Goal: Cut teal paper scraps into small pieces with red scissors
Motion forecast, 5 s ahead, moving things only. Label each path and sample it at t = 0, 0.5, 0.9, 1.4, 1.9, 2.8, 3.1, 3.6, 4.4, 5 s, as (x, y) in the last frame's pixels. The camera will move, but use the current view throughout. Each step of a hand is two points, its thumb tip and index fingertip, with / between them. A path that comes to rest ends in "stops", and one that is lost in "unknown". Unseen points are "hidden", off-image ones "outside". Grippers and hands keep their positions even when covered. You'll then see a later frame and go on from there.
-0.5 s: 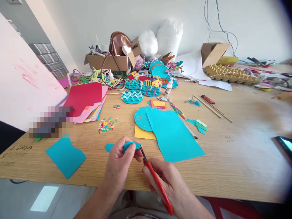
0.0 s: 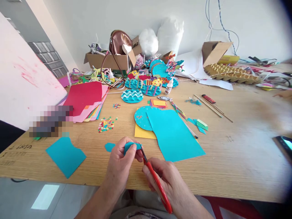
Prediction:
red-handled scissors: (152, 173) (153, 174) (151, 171) (156, 171) (154, 149) (151, 177) (150, 177) (151, 177) (156, 174) (153, 159)
small teal paper scrap: (132, 146) (133, 147) (132, 147) (127, 149) (136, 155) (135, 154) (135, 155) (136, 156) (134, 154) (136, 161)
left hand: (137, 144)/(138, 151) (138, 146)/(139, 151) (137, 146)/(138, 151) (132, 148)/(132, 148) (140, 154)/(139, 158) (138, 147)/(138, 153) (140, 149)/(140, 154) (141, 150)/(140, 155) (136, 149)/(135, 151) (138, 157)/(134, 158)
right hand: (143, 164)/(153, 182) (143, 165)/(152, 183) (143, 164)/(151, 181) (143, 166)/(153, 183) (138, 153)/(147, 151) (142, 168)/(149, 183) (142, 166)/(149, 182) (142, 167)/(152, 182) (146, 166)/(157, 184) (141, 165)/(145, 162)

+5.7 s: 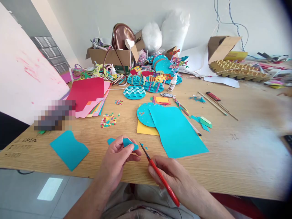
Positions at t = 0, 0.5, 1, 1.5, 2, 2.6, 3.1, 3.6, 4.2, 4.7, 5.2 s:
small teal paper scrap: (130, 144) (132, 144) (133, 145) (134, 145) (133, 146) (135, 148) (136, 149) (136, 150) (131, 149) (127, 147) hidden
left hand: (138, 144)/(135, 147) (140, 144)/(136, 147) (141, 145)/(138, 149) (142, 146)/(138, 149) (137, 144)/(135, 149) (141, 147)/(138, 151) (143, 148)/(140, 152) (144, 149)/(140, 152) (138, 148)/(134, 153) (134, 148)/(142, 144) (139, 150)/(141, 154)
right hand: (150, 166)/(160, 180) (148, 165)/(159, 180) (147, 165)/(159, 180) (148, 165)/(159, 181) (150, 165)/(161, 181) (147, 164)/(159, 181) (147, 165)/(157, 181) (149, 166)/(159, 182) (153, 163)/(157, 179) (160, 163)/(161, 168) (161, 164)/(161, 169)

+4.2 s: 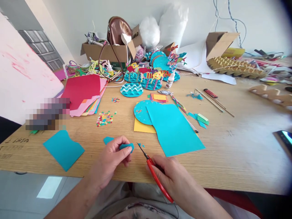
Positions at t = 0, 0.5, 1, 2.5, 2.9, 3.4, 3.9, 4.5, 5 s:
red-handled scissors: (153, 169) (152, 164) (152, 163) (187, 157) (188, 158) (188, 159) (188, 159) (187, 162) (182, 157)
left hand: (134, 146)/(130, 152) (130, 146)/(138, 143) (135, 149)/(138, 153) (140, 145)/(140, 147) (140, 144)/(140, 148) (140, 144)/(142, 147) (141, 144)/(141, 148) (140, 142)/(141, 147) (141, 145)/(142, 148)
right hand: (149, 162)/(154, 177) (156, 161)/(158, 166) (158, 162)/(158, 167) (185, 155)/(189, 162) (185, 156)/(190, 164) (186, 157)/(190, 165) (186, 157)/(189, 165) (186, 160)/(192, 169) (185, 160)/(186, 162)

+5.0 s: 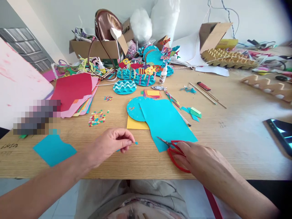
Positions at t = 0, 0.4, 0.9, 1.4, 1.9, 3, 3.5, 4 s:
tiny teal paper clippings: (136, 144) (136, 144) (135, 154) (134, 165) (125, 186) (103, 93) hidden hidden
left hand: (132, 143)/(133, 146) (139, 198)/(137, 201) (133, 177)/(136, 181) (129, 187)/(134, 180) (124, 181)/(129, 179) (101, 83)/(107, 86) (112, 99)/(115, 95) (114, 149)/(118, 145)
right hand: (178, 153)/(179, 155) (153, 146)/(144, 147) (145, 165)/(133, 154) (145, 175)/(131, 165) (143, 187)/(126, 181) unknown

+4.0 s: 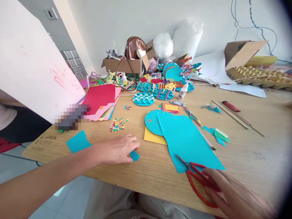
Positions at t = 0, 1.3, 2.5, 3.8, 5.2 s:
red-handled scissors: (196, 175) (178, 155) (163, 185) (170, 181) (164, 196)
small teal paper scrap: (135, 156) (152, 155) (147, 150) (148, 156) (150, 158)
left hand: (132, 159)/(136, 155) (153, 156)/(154, 159) (150, 150)/(151, 155) (153, 157)/(150, 164) (151, 159)/(153, 168)
right hand: (205, 183)/(197, 179) (158, 155)/(164, 153) (153, 172)/(160, 186) (154, 175)/(160, 181) (154, 182)/(162, 197)

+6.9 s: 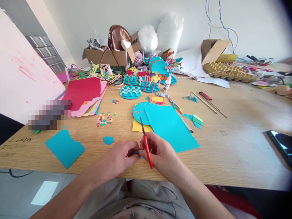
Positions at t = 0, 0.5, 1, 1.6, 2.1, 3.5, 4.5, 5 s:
red-handled scissors: (146, 144) (152, 136) (148, 168) (147, 167) (146, 166) (142, 154) (141, 137) (145, 144)
small teal paper scrap: (136, 152) (137, 143) (131, 139) (135, 142) (134, 141) (131, 133) (132, 143) (130, 134)
left hand: (139, 155)/(141, 159) (139, 144)/(139, 153) (132, 139)/(133, 147) (136, 143)/(137, 151) (135, 142)/(136, 150) (131, 133)/(131, 140) (133, 142)/(131, 150) (131, 134)/(130, 141)
right hand: (141, 151)/(142, 147) (139, 139)/(145, 137) (141, 165)/(149, 172) (139, 158)/(140, 168) (138, 157)/(143, 170) (135, 147)/(141, 159) (136, 142)/(136, 141) (134, 144)/(141, 147)

